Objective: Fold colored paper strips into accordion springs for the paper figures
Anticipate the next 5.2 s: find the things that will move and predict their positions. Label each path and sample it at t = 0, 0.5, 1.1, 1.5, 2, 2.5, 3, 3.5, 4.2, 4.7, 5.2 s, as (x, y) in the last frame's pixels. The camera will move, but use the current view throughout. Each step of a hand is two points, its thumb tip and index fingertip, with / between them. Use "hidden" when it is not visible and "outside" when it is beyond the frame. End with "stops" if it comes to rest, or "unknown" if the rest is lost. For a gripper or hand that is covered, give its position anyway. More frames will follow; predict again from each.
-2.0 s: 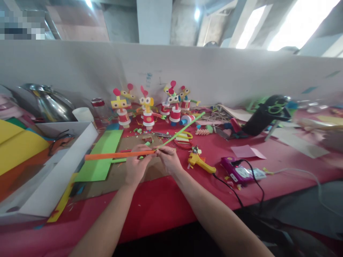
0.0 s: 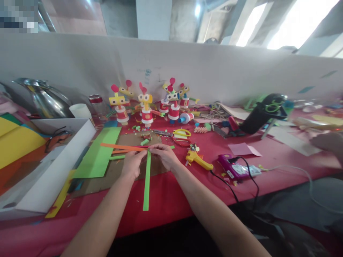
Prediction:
joined green and orange paper strips: (148, 151) (149, 149) (151, 150) (155, 150) (151, 145) (150, 147) (150, 148) (150, 148) (149, 150) (150, 150) (152, 151)
right hand: (150, 150)/(150, 148) (150, 148)/(149, 146) (151, 148)/(150, 150) (157, 149)/(155, 149) (153, 145)/(152, 143) (152, 147)/(152, 145) (152, 147)/(151, 146) (152, 148)/(152, 145) (151, 149)/(151, 147) (152, 149)/(152, 146) (152, 148)/(155, 154)

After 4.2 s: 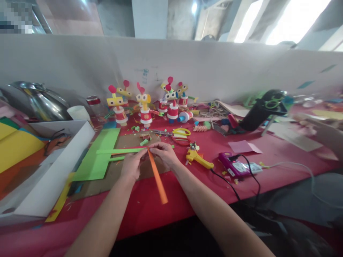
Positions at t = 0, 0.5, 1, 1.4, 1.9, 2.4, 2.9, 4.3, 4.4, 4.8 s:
joined green and orange paper strips: (148, 151) (149, 151) (151, 151) (151, 154) (151, 144) (150, 149) stops
right hand: (150, 149)/(150, 148) (151, 149)/(151, 146) (151, 148)/(154, 154) (152, 153)/(154, 158) (154, 143)/(153, 148) (153, 145)/(151, 145) (150, 148)/(148, 149) (154, 145)/(153, 148) (153, 144)/(155, 153) (150, 149)/(152, 155)

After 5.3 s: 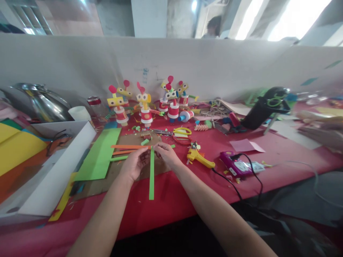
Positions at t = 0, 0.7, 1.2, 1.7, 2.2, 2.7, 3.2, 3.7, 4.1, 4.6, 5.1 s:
left hand: (149, 148)/(149, 148) (150, 149)/(152, 146) (149, 147)/(149, 146) (148, 149)/(147, 148) (150, 151)/(149, 152) (148, 150)/(146, 151) (148, 148)/(147, 149) (150, 148)/(149, 149) (151, 151)/(150, 154) (156, 153)/(152, 142) (147, 148)/(146, 144)
right hand: (153, 147)/(156, 153) (156, 144)/(153, 141) (152, 145)/(150, 144) (151, 148)/(149, 148) (151, 150)/(151, 148) (150, 150)/(150, 148) (152, 149)/(152, 150) (151, 150)/(151, 147) (151, 152)/(148, 150) (155, 143)/(154, 139) (150, 148)/(150, 142)

